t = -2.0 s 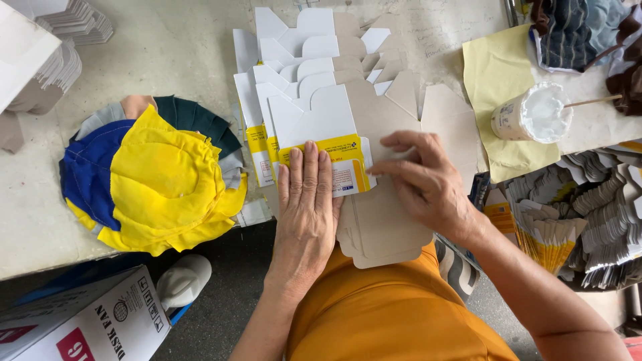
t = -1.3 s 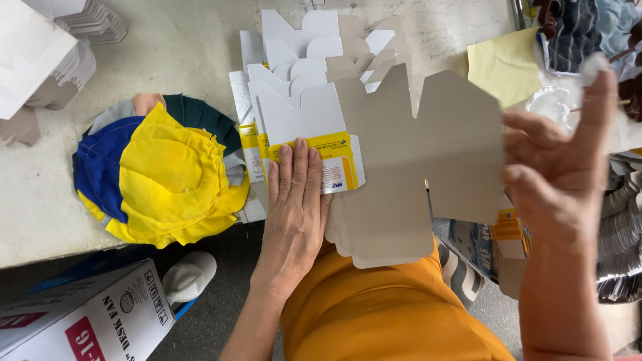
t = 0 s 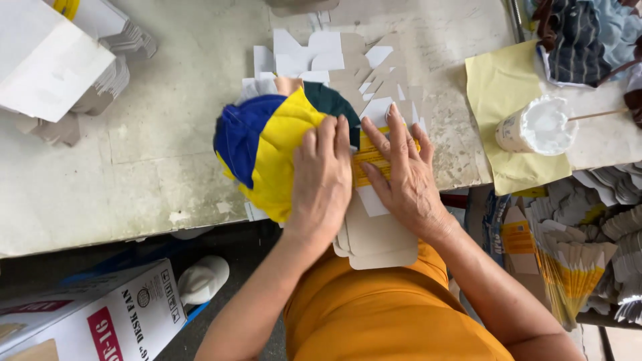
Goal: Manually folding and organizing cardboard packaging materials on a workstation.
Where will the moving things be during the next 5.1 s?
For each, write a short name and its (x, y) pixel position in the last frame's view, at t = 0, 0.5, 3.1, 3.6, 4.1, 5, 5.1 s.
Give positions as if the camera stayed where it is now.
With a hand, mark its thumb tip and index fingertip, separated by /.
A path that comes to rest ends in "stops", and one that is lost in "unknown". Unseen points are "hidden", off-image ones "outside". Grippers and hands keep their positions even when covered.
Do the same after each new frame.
yellow and blue round cloth pad: (281, 148) (219, 235) (162, 160) stops
white and yellow carton blank: (369, 170) (349, 161) (345, 162) hidden hidden hidden hidden
white and yellow carton blank: hidden hidden hidden (323, 173) (326, 171) (355, 165) (356, 166)
left hand: (340, 157)/(340, 117) (234, 244)/(240, 194) (369, 180)/(351, 138) (354, 180)/(322, 132) (291, 221)/(286, 201) (338, 194)/(319, 151) (339, 194)/(318, 150)

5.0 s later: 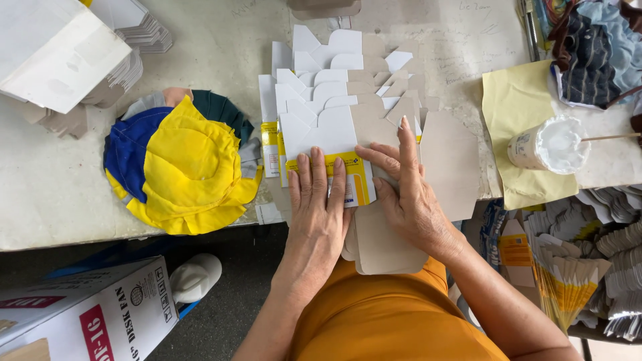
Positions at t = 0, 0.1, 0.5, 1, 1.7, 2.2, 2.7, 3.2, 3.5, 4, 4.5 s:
yellow and blue round cloth pad: (183, 161) (183, 161) (183, 161) (183, 161) (183, 161) (183, 161) (183, 161) (183, 161) (183, 161) (247, 149) (326, 225)
white and yellow carton blank: (373, 178) (372, 178) (371, 178) (370, 177) (372, 177) (377, 174) (358, 178) (359, 178) (358, 178) (360, 175) (359, 157)
left hand: (352, 206)/(337, 161) (353, 206)/(336, 161) (355, 206)/(336, 160) (356, 206)/(335, 160) (354, 208)/(336, 160) (351, 202)/(339, 171) (349, 205)/(338, 168) (348, 200)/(335, 158) (337, 201)/(329, 159) (246, 160)/(241, 117) (356, 249)/(360, 204)
right hand: (380, 178)/(409, 121) (383, 173)/(399, 121) (390, 167)/(367, 156) (404, 179)/(363, 158) (408, 197)/(370, 182) (504, 188)/(571, 121) (381, 182)/(400, 131) (378, 182)/(401, 131) (375, 180)/(376, 136) (378, 176)/(385, 130) (382, 175)/(386, 129)

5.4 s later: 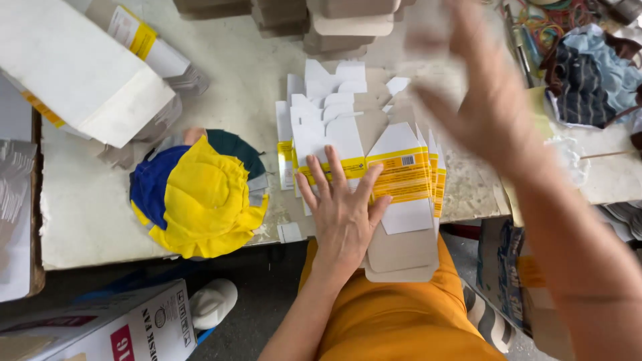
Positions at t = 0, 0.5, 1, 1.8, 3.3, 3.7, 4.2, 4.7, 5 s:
white and yellow carton blank: hidden hidden hidden (344, 199) (392, 197) (392, 204) (395, 202) (384, 201) (385, 200)
left hand: (388, 200)/(376, 164) (389, 197)/(378, 165) (382, 201)/(372, 169) (344, 241)/(342, 227) (370, 227)/(364, 193) (369, 229)/(363, 196) (372, 228)/(364, 193) stops

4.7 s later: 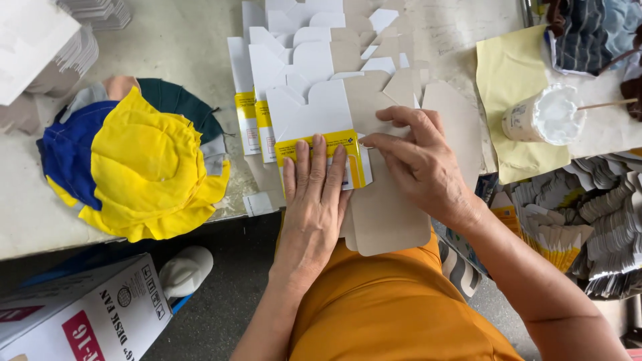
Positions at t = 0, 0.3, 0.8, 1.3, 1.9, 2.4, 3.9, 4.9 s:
white and yellow carton blank: (367, 160) (369, 160) (368, 160) (369, 159) (360, 160) (353, 158) (352, 152) (349, 151)
left hand: (352, 192)/(339, 149) (354, 192)/(340, 149) (353, 191)/(339, 150) (349, 191)/(338, 150) (352, 189)/(339, 150) (294, 183)/(277, 139) (341, 166)/(337, 116) (365, 153)/(360, 106)
right hand: (390, 151)/(369, 140) (399, 181)/(373, 171) (395, 180)/(370, 175) (406, 196)/(378, 186) (431, 181)/(494, 82) (373, 158)/(395, 101) (375, 148)/(399, 88) unknown

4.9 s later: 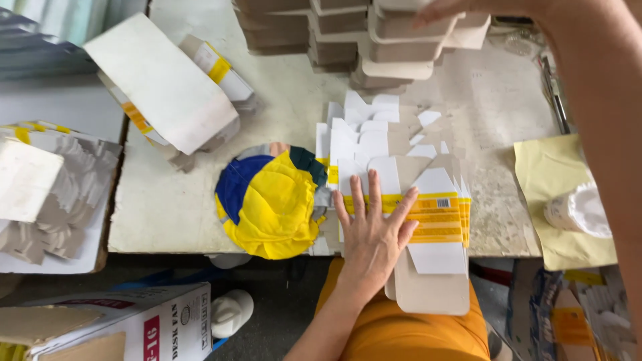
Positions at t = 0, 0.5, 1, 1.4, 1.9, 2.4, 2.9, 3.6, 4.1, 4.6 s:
white and yellow carton blank: (403, 223) (402, 230) (402, 231) hidden hidden hidden (396, 171) stops
white and yellow carton blank: hidden hidden hidden (406, 217) (396, 221) (423, 222) (430, 236) (440, 251) (433, 241) (431, 240)
left hand: (416, 225)/(414, 190) (415, 229)/(417, 195) (412, 233)/(413, 198) (405, 237)/(399, 227) (365, 259)/(363, 241) (404, 241)/(388, 194) (414, 259)/(400, 213) (417, 272)/(400, 225) (418, 265)/(397, 218) (416, 270)/(399, 220)

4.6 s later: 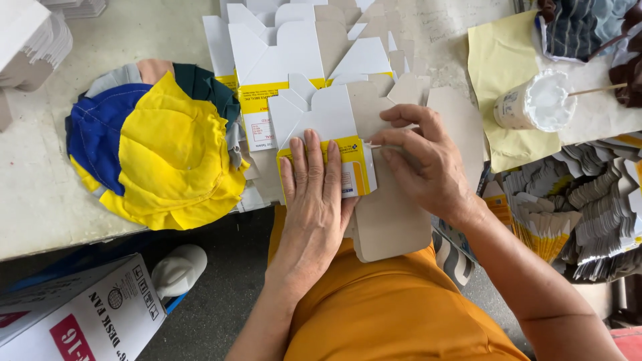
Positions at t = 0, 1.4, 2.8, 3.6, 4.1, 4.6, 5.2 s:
yellow and blue round cloth pad: (157, 145) (157, 145) (294, 171) (74, 190) stops
white and yellow carton blank: (371, 164) (358, 157) (363, 155) (336, 139) (341, 139) (334, 149) hidden
left hand: (357, 201)/(331, 146) (347, 187)/(322, 132) (342, 187)/(342, 146) (360, 140)/(325, 83) (360, 147)/(347, 104) (358, 155)/(343, 113) (331, 191)/(322, 179)
right hand: (388, 153)/(378, 142) (395, 159)/(444, 86) (372, 143)/(351, 87) (370, 126)/(352, 86) unknown

